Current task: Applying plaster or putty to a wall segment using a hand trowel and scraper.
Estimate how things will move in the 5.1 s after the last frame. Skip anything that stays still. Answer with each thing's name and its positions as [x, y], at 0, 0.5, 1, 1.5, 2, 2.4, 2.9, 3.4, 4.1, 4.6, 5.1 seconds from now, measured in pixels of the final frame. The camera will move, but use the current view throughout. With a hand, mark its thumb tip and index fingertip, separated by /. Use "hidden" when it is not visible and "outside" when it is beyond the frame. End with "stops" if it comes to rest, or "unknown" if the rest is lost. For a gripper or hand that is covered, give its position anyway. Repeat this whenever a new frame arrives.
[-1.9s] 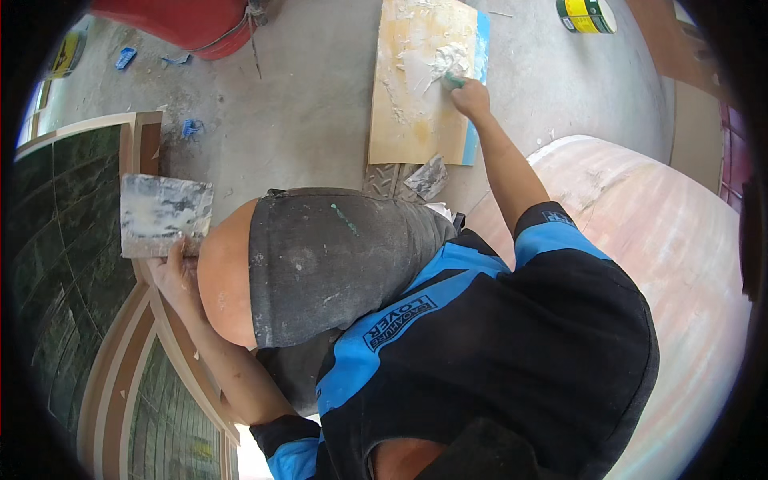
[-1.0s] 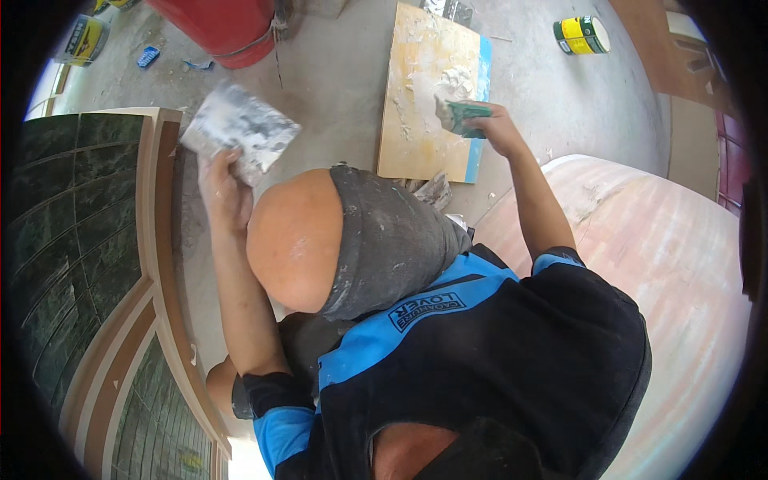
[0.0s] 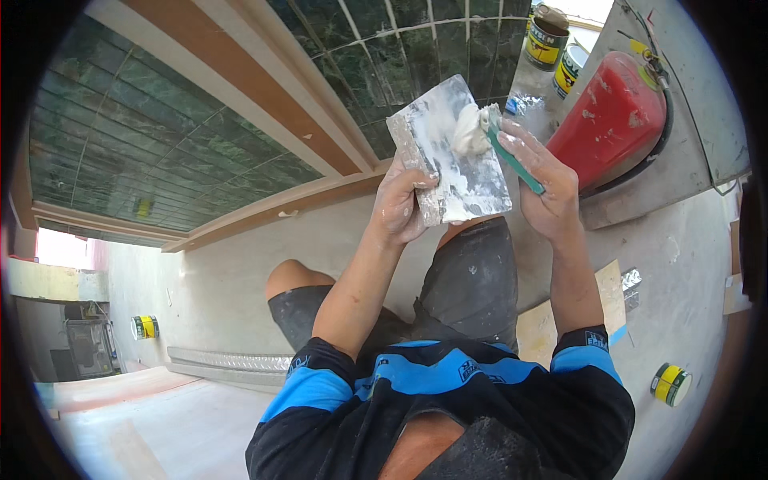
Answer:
wide metal putty scraper: [449, 152] [392, 150] [314, 179] [310, 181] [320, 178] [316, 181] [307, 183] [307, 182] [314, 181] [304, 183] [304, 185]
green plastic scraper: [509, 151] [543, 143] [397, 191] outside outside outside outside [421, 41] outside outside [391, 65]
left hand: [431, 181]/[438, 130] [370, 177]/[382, 125] [308, 205]/[300, 165] [299, 205]/[301, 164] [309, 203]/[312, 162] [305, 204]/[307, 165] [295, 205]/[298, 168] [296, 203]/[297, 163] [303, 208]/[304, 166] [294, 208]/[295, 169] [293, 210]/[295, 172]
right hand: [529, 183]/[505, 142] [538, 162]/[531, 131] [435, 192]/[387, 191] outside outside outside [407, 19]/[384, 7] [445, 63]/[412, 39] outside outside [418, 84]/[389, 64]

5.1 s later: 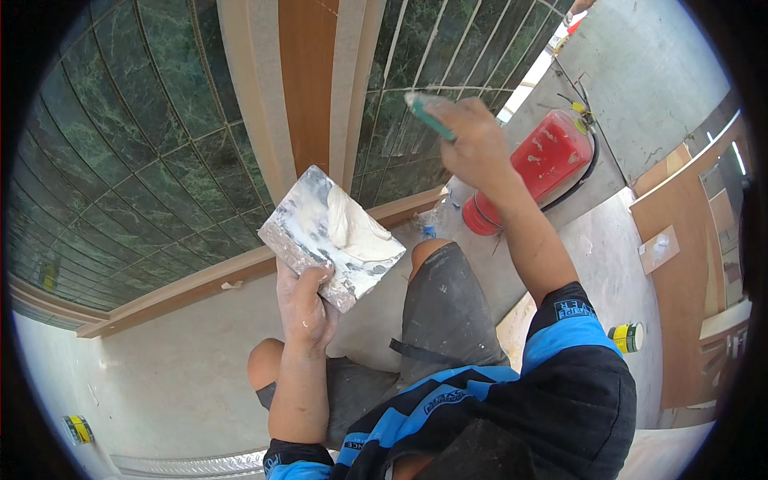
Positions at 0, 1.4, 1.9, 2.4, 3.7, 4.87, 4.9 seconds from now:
wide metal putty scraper: [330, 238] [335, 244] [327, 239] [315, 240] [323, 246] stops
green plastic scraper: [428, 116] [419, 76] [415, 222] [432, 98] [403, 130] [419, 68] [426, 63]
left hand: [327, 268]/[308, 224] [328, 274]/[310, 229] [318, 261]/[310, 222] [306, 265]/[293, 226] [317, 274]/[303, 229] stops
right hand: [449, 137]/[430, 115] [429, 117]/[405, 99] [452, 237]/[421, 241] [451, 144]/[428, 133] [424, 151]/[405, 119] [432, 75]/[439, 67] [443, 57]/[448, 45]

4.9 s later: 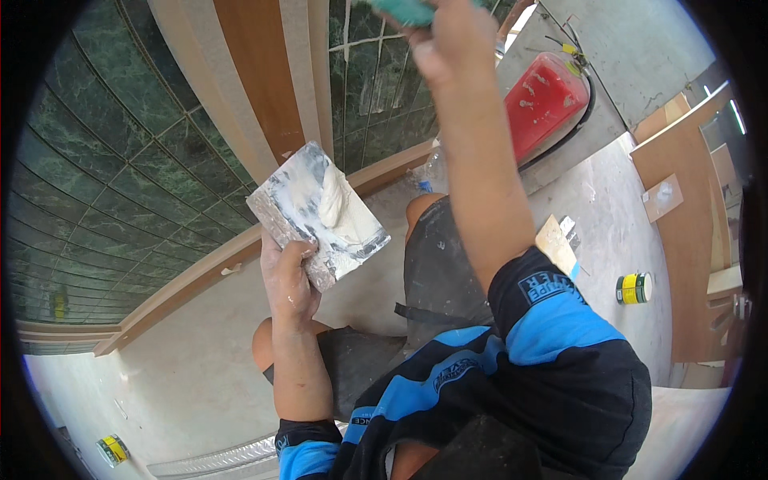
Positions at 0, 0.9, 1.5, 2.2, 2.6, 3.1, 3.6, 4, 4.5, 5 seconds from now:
wide metal putty scraper: [318, 215] [325, 217] [325, 219] [314, 221] [322, 214] [321, 221] [340, 218] stops
green plastic scraper: [406, 10] [473, 7] [416, 63] [416, 103] outside [465, 1] [455, 58] outside [442, 99] [512, 5]
left hand: [309, 242]/[297, 196] [316, 247]/[300, 201] [318, 249]/[298, 202] [307, 249]/[290, 201] [309, 247]/[292, 195] [308, 251]/[297, 204] [325, 247]/[306, 201] [334, 242]/[319, 195] [326, 244]/[313, 197] [326, 241]/[318, 199]
right hand: [424, 1]/outside [477, 27]/outside [427, 92]/[407, 60] [422, 92]/[425, 80] outside outside [467, 48]/[462, 43] outside [446, 112]/[442, 89] outside

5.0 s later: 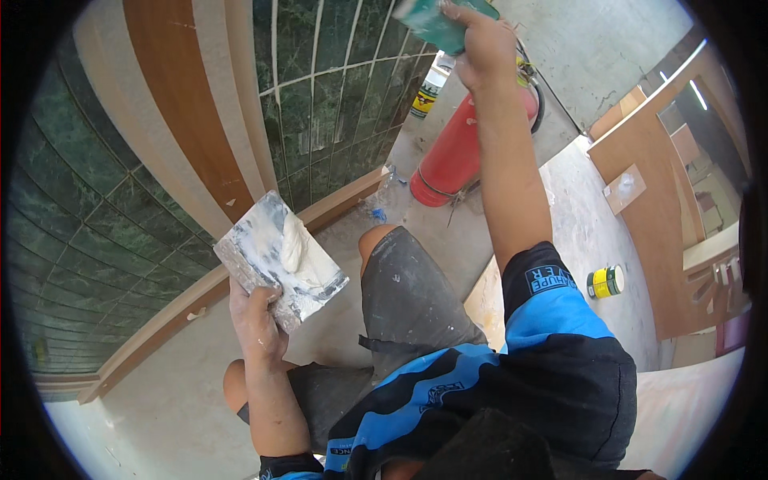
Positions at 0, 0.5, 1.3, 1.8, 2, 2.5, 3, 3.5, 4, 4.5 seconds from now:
wide metal putty scraper: [280, 260] [279, 219] [308, 216] [270, 232] [264, 228] [309, 220] [318, 217] [283, 242] [295, 235] [303, 228]
green plastic scraper: [442, 22] [406, 171] [391, 112] [398, 67] [384, 73] [373, 219] [410, 44] [367, 115] [386, 107] [387, 100]
left hand: [268, 290]/[259, 247] [294, 257]/[268, 223] [319, 251]/[298, 222] [285, 267]/[260, 234] [279, 266]/[251, 232] [300, 262]/[288, 203] [314, 261]/[298, 197] [282, 291]/[265, 228] [291, 280]/[277, 223] [299, 265]/[287, 216]
right hand: [445, 13]/outside [411, 170]/[400, 158] [408, 113]/[390, 99] [418, 63]/[413, 47] [400, 65]/[398, 55] [391, 230]/[366, 207] [430, 77]/[402, 29] [389, 127]/[364, 108] [402, 118]/[387, 99] [391, 109]/[392, 85]

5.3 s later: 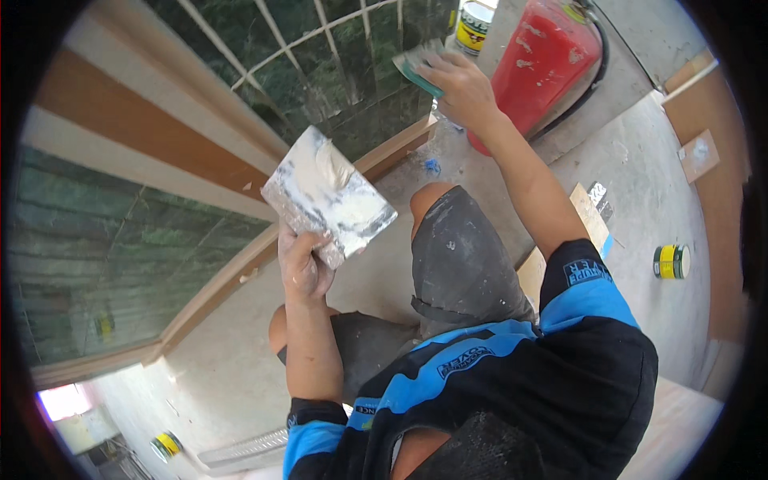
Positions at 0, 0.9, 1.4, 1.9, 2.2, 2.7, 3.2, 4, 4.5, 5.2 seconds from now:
wide metal putty scraper: [328, 197] [341, 183] [311, 201] [287, 230] [286, 232] [290, 227] [278, 236] [273, 247] [283, 242] [283, 245]
green plastic scraper: [420, 68] [423, 98] [438, 36] [455, 60] [431, 99] [460, 34] [437, 27] [416, 112] [478, 31] [432, 107]
left hand: [325, 234]/[313, 183] [346, 217]/[323, 186] [324, 238]/[288, 201] [299, 262]/[268, 229] [298, 265]/[267, 232] [302, 261]/[271, 225] [289, 274]/[257, 237] [284, 280]/[251, 245] [296, 278]/[263, 241] [295, 280]/[259, 244]
right hand: [441, 84]/[420, 65] [439, 103]/[428, 85] [443, 40]/[442, 21] [436, 68]/[445, 52] [426, 100]/[431, 87] [476, 29]/[472, 20] [430, 45]/[432, 29] [421, 107]/[418, 100] outside [433, 107]/[432, 102]

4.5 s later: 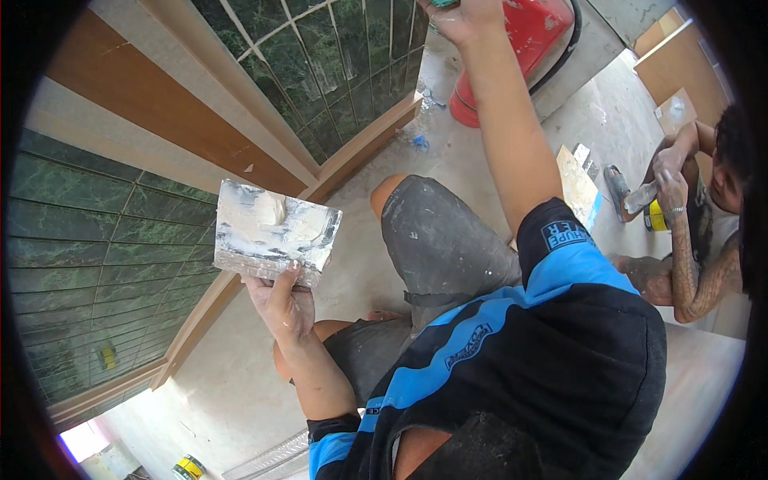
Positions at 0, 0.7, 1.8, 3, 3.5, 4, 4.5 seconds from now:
wide metal putty scraper: [276, 233] [277, 237] [279, 243] [288, 232] [293, 205] [329, 102] [304, 179]
green plastic scraper: [443, 4] [407, 88] [384, 105] outside [385, 86] [396, 116] [412, 69]
left hand: [294, 268]/[256, 236] [293, 271]/[252, 240] [294, 275]/[256, 245] [305, 268]/[263, 236] [313, 244]/[276, 212] [346, 145]/[329, 120] [321, 218]/[302, 191]
right hand: outside [409, 87]/[407, 83] [384, 103]/[384, 87] [425, 1]/outside [402, 89]/[387, 77] [408, 108]/[387, 100] [410, 71]/[405, 60]

